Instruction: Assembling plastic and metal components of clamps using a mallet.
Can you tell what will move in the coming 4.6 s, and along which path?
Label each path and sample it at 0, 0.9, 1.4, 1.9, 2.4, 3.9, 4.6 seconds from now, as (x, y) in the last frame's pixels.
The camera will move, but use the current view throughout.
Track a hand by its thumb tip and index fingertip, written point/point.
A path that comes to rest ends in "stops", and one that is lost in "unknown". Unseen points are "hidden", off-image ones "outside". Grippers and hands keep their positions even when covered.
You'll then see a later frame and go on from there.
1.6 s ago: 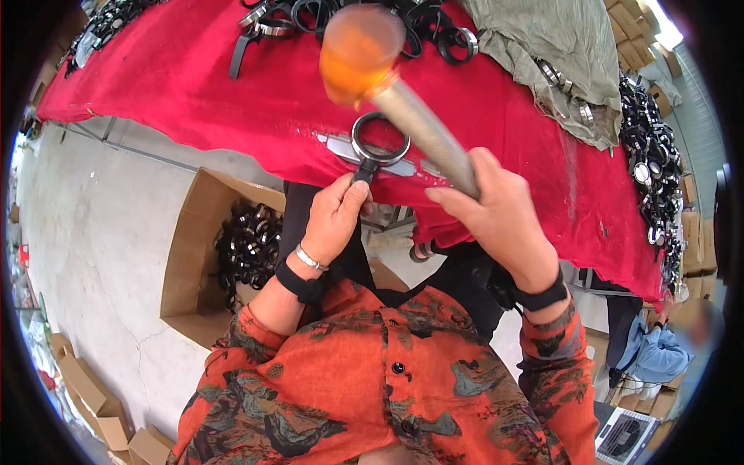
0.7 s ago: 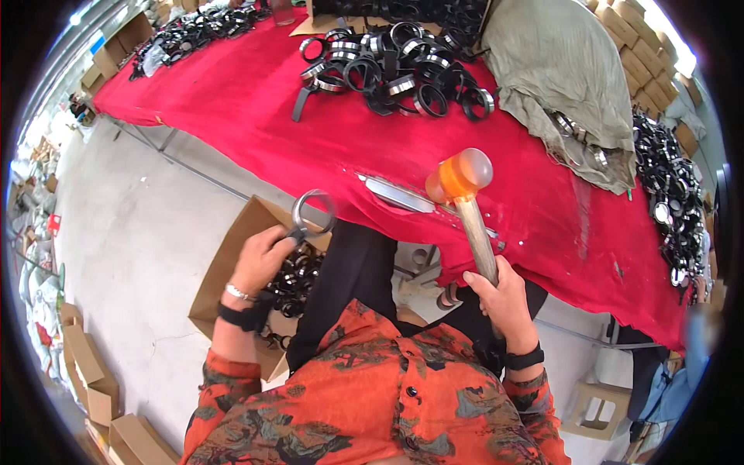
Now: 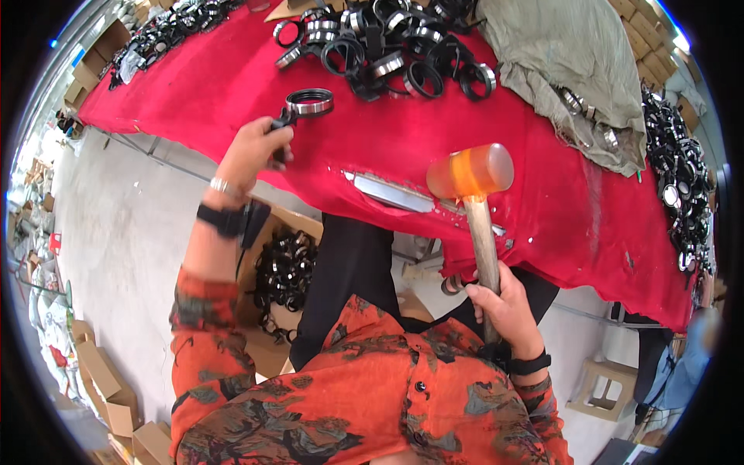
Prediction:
orange mallet with wooden handle: (477, 207) (481, 196) (451, 113) (469, 151) (494, 189) (484, 198) (478, 208)
black clamp with metal ring: (306, 105) (388, 182) (389, 178) (392, 178) (388, 177) (321, 212) hidden
black clamp with metal ring: (341, 57) (341, 57) (341, 57) (341, 57) (341, 57) (341, 57) (316, 64)
left hand: (290, 129)/(288, 136) (382, 214)/(371, 223) (386, 215)/(372, 222) (387, 216)/(377, 224) (376, 209)/(374, 221) (303, 249)/(307, 254) (332, 87)/(329, 84)
right hand: (471, 287)/(476, 277) (475, 289)/(493, 271) (444, 221)/(477, 213) (464, 228)/(482, 232) (475, 281)/(491, 276) (482, 267)/(494, 266) (468, 278)/(480, 277)

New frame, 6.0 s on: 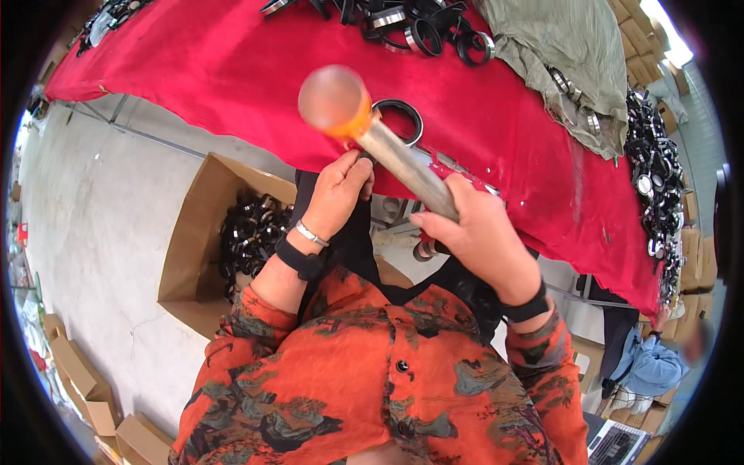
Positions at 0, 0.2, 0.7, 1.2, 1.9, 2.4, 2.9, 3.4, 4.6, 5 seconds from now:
orange mallet with wooden handle: (374, 137) (445, 84) (468, 124) (491, 143) (383, 103) (448, 100) (465, 183) (476, 181) (466, 161) (451, 175)
black clamp with metal ring: (395, 124) (386, 129) (390, 130) (386, 127) (376, 131) (383, 129) (392, 125) (330, 150) (272, 209) hidden
left hand: (368, 160)/(368, 178) (362, 163)/(363, 182) (361, 164)/(365, 182) (355, 158)/(361, 175) (364, 160)/(368, 179) (361, 165)/(366, 185) (361, 158)/(368, 179) (320, 201)/(302, 195) (232, 206)/(231, 210) (385, 38)/(380, 24)
right hand: (421, 215)/(447, 198) (439, 177)/(468, 175) (466, 189)/(478, 197) (474, 234)/(480, 233) (424, 191)/(455, 179) (468, 185)/(492, 183) (459, 244)/(473, 236) (460, 248)/(465, 248) (469, 232)/(475, 230) (449, 245)/(456, 238)

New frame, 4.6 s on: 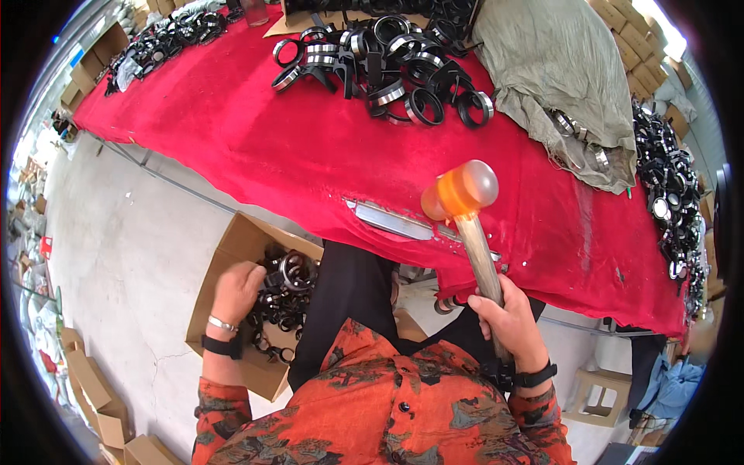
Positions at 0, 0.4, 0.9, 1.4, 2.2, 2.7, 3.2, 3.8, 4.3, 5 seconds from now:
orange mallet with wooden handle: (470, 228) (459, 240) (457, 256) (456, 248) (462, 237) (471, 235) (534, 219) (471, 200) (428, 182) (419, 239)
black clamp with metal ring: (387, 93) (387, 93) (368, 46) (355, 105) (358, 162) (396, 215) (404, 208) (410, 212) (405, 210) (429, 203)
left hand: (260, 267)/(260, 269) (390, 114)/(385, 100) (368, 45)/(355, 40) (350, 85)/(342, 94) (348, 191)/(332, 174) (384, 245)/(378, 239) (392, 237)/(390, 234) (391, 240)/(399, 250) (389, 242)/(394, 254) (391, 236)/(396, 249)
right hand: (472, 296)/(479, 292) (456, 306)/(464, 299) (454, 313)/(458, 301) (451, 309)/(457, 297) (454, 305)/(462, 300) (469, 307)/(475, 305) (502, 316)/(508, 301) (466, 273)/(481, 277) (448, 250)/(472, 252) (445, 303)/(472, 285)

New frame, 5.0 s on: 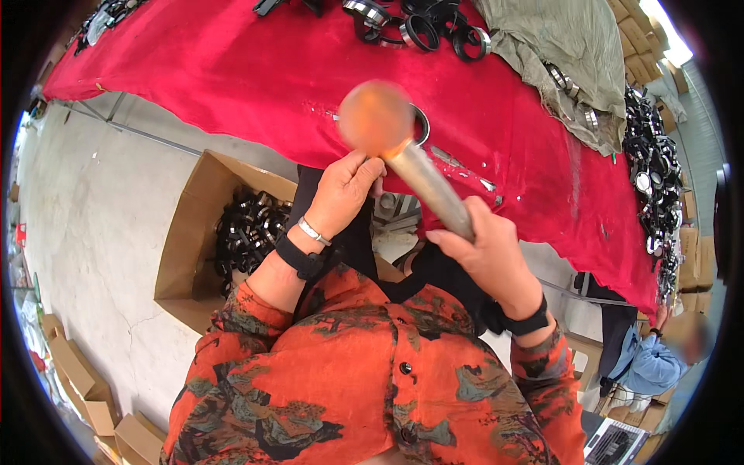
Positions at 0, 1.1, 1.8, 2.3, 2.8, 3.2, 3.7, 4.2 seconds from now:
orange mallet with wooden handle: (407, 160) (468, 132) (426, 91) (458, 115) (466, 176) (464, 179) (466, 184) (466, 185)
black clamp with metal ring: (416, 126) (393, 127) (394, 128) (389, 127) (303, 179) hidden hidden hidden
black clamp with metal ring: (366, 13) (366, 13) (366, 13) (366, 13) (366, 13) (366, 13) (349, 35) (343, 84)
left hand: (374, 159)/(378, 174) (378, 159)/(382, 174) (379, 166)/(381, 178) (373, 161)/(378, 174) (276, 208)/(275, 213) (345, 21)/(341, 8) (369, 44)/(348, 36) (302, 105)/(300, 86)
right hand: (436, 233)/(464, 214) (465, 207)/(476, 212) (445, 163)/(473, 163) (457, 214)/(480, 207) (460, 249)/(459, 243) (454, 252)/(454, 246) stops

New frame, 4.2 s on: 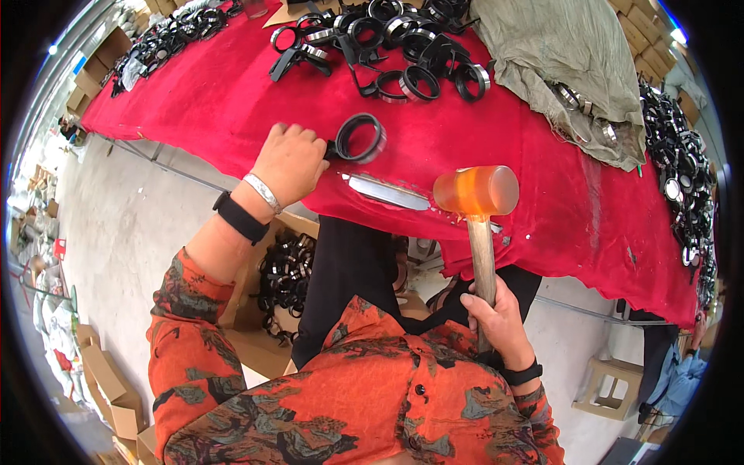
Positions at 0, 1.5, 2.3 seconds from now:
black clamp with metal ring: (358, 139) (374, 158) (396, 172)
left hand: (323, 162)/(320, 145) (363, 177)/(377, 183) (382, 211)/(384, 222)
right hand: (465, 296)/(470, 290) (463, 296)/(469, 286) (470, 298)/(486, 288)

